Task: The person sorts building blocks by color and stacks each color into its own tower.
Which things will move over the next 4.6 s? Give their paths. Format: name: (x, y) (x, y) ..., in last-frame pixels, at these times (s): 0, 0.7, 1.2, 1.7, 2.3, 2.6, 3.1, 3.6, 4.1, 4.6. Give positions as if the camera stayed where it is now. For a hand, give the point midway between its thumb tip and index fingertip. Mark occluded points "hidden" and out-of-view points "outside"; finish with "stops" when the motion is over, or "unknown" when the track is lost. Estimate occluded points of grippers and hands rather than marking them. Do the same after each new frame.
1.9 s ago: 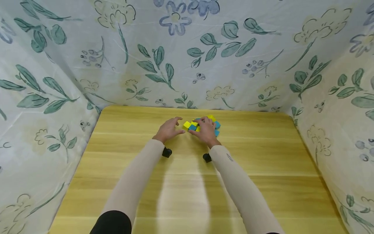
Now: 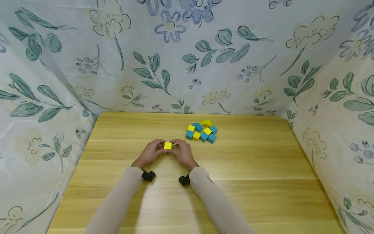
right hand: (171, 147) (167, 150) (168, 151) (174, 150) (200, 135) (200, 135) (199, 136) (199, 136) (200, 135) (196, 135)

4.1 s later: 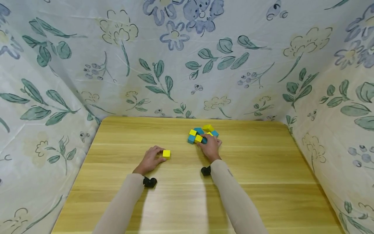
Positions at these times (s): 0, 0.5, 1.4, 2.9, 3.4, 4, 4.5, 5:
yellow cube: (199, 138) (195, 139) (176, 155) stops
right hand: (201, 139) (198, 139) (179, 155) (176, 155) (197, 145) (214, 137) (213, 135) (211, 134)

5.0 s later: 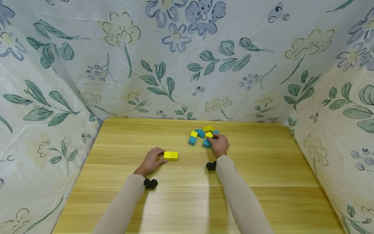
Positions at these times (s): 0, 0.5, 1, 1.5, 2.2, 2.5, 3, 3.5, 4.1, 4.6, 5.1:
yellow cube: (209, 135) (209, 135) (209, 135) (209, 134) (199, 134) (191, 139) (175, 147) (168, 151) stops
right hand: (212, 136) (212, 136) (212, 136) (212, 134) (203, 135) (194, 140) (178, 147) (171, 151) stops

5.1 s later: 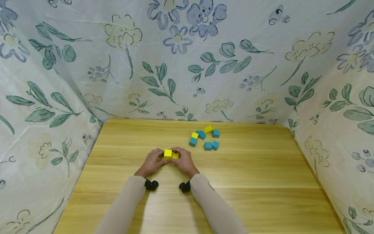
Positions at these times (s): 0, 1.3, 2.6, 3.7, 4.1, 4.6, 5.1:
right hand: (171, 155) (199, 136) stops

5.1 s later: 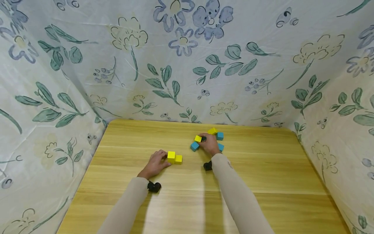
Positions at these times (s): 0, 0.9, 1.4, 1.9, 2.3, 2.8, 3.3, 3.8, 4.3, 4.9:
yellow cube: (198, 139) (196, 138) (189, 148) (182, 155) (179, 156) stops
right hand: (201, 140) (199, 138) (192, 148) (184, 155) (182, 156) (182, 157) (182, 157) (191, 158) (218, 151) (222, 133)

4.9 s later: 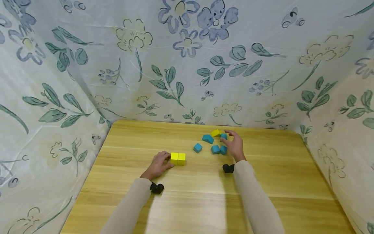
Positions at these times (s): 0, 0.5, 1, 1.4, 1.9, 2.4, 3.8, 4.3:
yellow triangular block: (216, 133) (216, 133) (216, 134) (216, 134) (216, 133) (216, 130) (194, 148) (184, 153)
right hand: (226, 134) (222, 132) (222, 134) (221, 135) (222, 134) (222, 131) (199, 149) (189, 153)

